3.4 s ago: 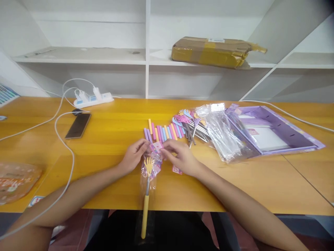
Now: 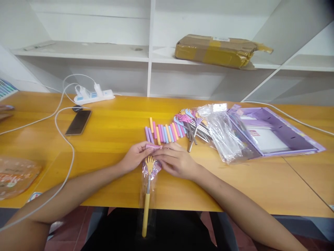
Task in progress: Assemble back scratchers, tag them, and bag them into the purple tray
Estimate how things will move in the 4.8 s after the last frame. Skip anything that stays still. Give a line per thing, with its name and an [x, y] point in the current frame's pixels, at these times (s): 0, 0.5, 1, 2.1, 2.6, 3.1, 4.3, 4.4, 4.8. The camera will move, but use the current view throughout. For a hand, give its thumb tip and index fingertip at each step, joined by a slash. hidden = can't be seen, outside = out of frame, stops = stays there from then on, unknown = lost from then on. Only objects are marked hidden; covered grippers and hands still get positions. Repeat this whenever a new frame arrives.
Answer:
yellow back scratcher in clear bag: [148, 191] [151, 191] [151, 191] [245, 125] [249, 128] stops
telescopic metal rod with purple claw: [194, 136] [194, 136] [194, 136] [194, 136] [194, 136] [202, 139] [187, 134] [187, 134] [183, 135]
left hand: [154, 150]/[158, 147] [156, 152]/[158, 145] [156, 164]/[160, 154] [142, 139]/[143, 139] [145, 144]/[152, 140] [138, 141]/[140, 138] [144, 142]/[149, 141] [143, 142]/[147, 140] [137, 144]/[148, 141]
right hand: [161, 161]/[153, 160] [157, 152]/[158, 144] [162, 152]/[160, 144] [245, 130]/[247, 128] [219, 119]/[220, 126] [196, 129]/[199, 132] [190, 129]/[183, 133] [191, 129]/[182, 133] [188, 131]/[180, 133]

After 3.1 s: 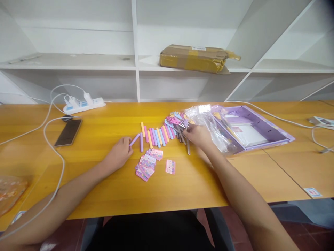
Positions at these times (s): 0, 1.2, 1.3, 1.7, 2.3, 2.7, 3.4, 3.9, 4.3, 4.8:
purple handle grip: [134, 141] [138, 145] [138, 144] [138, 145] [138, 145] [142, 150] [138, 145] [140, 147] [138, 146] [107, 149]
telescopic metal rod with purple claw: [187, 139] [168, 137] [168, 137] [169, 137] [168, 138] [165, 144] [159, 140] [159, 142] [156, 140] [160, 142]
left hand: [130, 147]/[132, 143] [136, 148]/[141, 145] [135, 147]/[139, 145] [129, 149]/[140, 146] [129, 150]/[140, 146] [135, 153]/[144, 148] [133, 148]/[139, 146] [135, 149]/[141, 149] [136, 149]/[139, 147] [105, 153]/[105, 154]
right hand: [185, 130]/[188, 134] [177, 131]/[172, 135] [178, 132]/[171, 135] [176, 133]/[169, 136] [174, 135]/[165, 137] [166, 142]/[156, 145] [167, 138]/[168, 144] [165, 141]/[167, 147] [164, 141]/[162, 143] [206, 139]/[200, 137]

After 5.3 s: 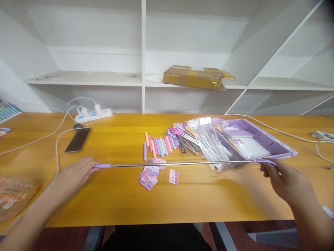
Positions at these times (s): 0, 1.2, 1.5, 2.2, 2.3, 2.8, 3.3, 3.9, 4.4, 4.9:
purple handle grip: [102, 166] [143, 169] [139, 164] [101, 158] [106, 158] [135, 157] [142, 164] [109, 144] [103, 151] [103, 151]
telescopic metal rod with purple claw: [188, 163] [164, 169] [162, 164] [197, 161] [198, 160] [183, 149] [164, 164] [175, 147] [195, 154] [186, 146]
left hand: [99, 169]/[97, 170] [134, 170]/[136, 172] [135, 162]/[129, 166] [104, 161]/[95, 159] [103, 160]/[98, 160] [133, 160]/[129, 161] [140, 166]/[134, 167] [107, 146]/[105, 149] [102, 153]/[99, 155] [101, 153]/[100, 154]
right hand: [262, 163]/[263, 168] [178, 171]/[176, 170] [180, 164]/[177, 165] [283, 170]/[278, 168] [279, 166]/[276, 169] [222, 152]/[217, 154] [181, 166]/[182, 170] [229, 154]/[226, 153] [271, 163]/[275, 166] [258, 148]/[251, 150]

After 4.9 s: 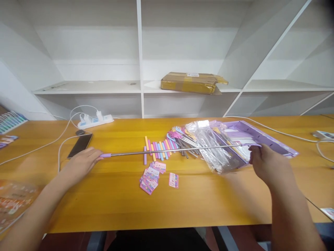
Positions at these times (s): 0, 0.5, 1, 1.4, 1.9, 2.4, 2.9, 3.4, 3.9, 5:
purple handle grip: [104, 156] [138, 156] [142, 162] [142, 163] [141, 162] [141, 158] [150, 169] [148, 170] [175, 173] [163, 169]
telescopic metal rod with purple claw: [184, 149] [156, 153] [158, 155] [157, 153] [156, 153] [153, 148] [163, 154] [160, 154] [171, 143] [149, 163]
clear plastic bag: hidden hidden hidden hidden [211, 144] [205, 133] [158, 176] [156, 178] [126, 146] [125, 158]
left hand: [102, 158]/[101, 159] [137, 158]/[133, 162] [141, 164]/[139, 168] [141, 165]/[142, 165] [141, 165]/[142, 163] [139, 165]/[148, 161] [158, 189]/[157, 183] [158, 190]/[153, 192] [135, 158]/[135, 161] [132, 153]/[133, 155]
right hand: [255, 149]/[249, 151] [172, 157]/[172, 158] [171, 152]/[175, 156] [183, 145]/[185, 147] [214, 143]/[222, 140] [209, 128]/[208, 130] [157, 168]/[158, 169] [155, 169]/[153, 171] [170, 152]/[168, 156] [159, 171]/[156, 176]

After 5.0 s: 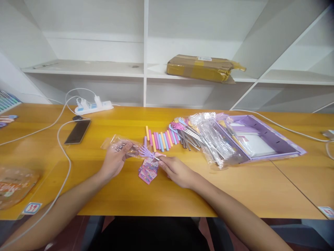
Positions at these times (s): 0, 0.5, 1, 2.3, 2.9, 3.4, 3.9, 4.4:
purple handle grip: [163, 160] [161, 165] [155, 156] [136, 155] [138, 158] [141, 160] [144, 163] [149, 170]
telescopic metal rod with purple claw: [148, 154] [145, 157] [132, 146] [118, 139] [117, 139] [129, 139] [126, 139] [137, 143]
clear plastic bag: [123, 147] [131, 154] [123, 144] [125, 146] [126, 147] [135, 150] [131, 146] [141, 151]
left hand: [131, 143]/[132, 145] [144, 157]/[143, 155] [127, 141]/[129, 143] [144, 159]/[148, 163] [144, 161]/[147, 161] [144, 159]/[148, 162] [152, 174]/[151, 176] [153, 181]/[155, 181]
right hand: [159, 163]/[155, 167] [155, 168]/[150, 153] [159, 160]/[162, 167] [154, 182]/[153, 168] [155, 172]/[159, 165] [158, 178]/[155, 180] [154, 172]/[157, 172] [159, 161]/[155, 163]

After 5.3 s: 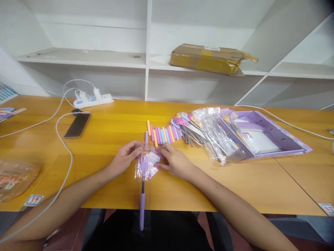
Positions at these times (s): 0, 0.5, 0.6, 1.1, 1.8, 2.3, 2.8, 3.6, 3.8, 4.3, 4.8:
telescopic metal rod with purple claw: [143, 176] [141, 176] [143, 177] [148, 179] [147, 179] [147, 178] [147, 178] [148, 178] [148, 178] [148, 178] [151, 180]
pink paper tag: [154, 158] [158, 154] [155, 158] [158, 150] [159, 150] [156, 150] [154, 153] [154, 150] [155, 151] [152, 150] [156, 153]
left hand: [142, 148]/[143, 149] [142, 145]/[142, 152] [146, 146]/[146, 152] [153, 154]/[156, 154] [152, 154]/[156, 153] [152, 153]/[154, 157] [152, 154]/[155, 157] [152, 156]/[156, 146] [152, 156]/[155, 147] [151, 155]/[150, 151] [152, 157]/[151, 156]
right hand: [156, 164]/[155, 152] [163, 155]/[164, 156] [162, 160]/[163, 160] [163, 150]/[163, 150] [164, 150]/[165, 149] [162, 153]/[160, 148] [161, 157]/[154, 152] [161, 158]/[154, 143] [162, 158]/[155, 144] [160, 163]/[152, 158] [155, 156]/[157, 153]

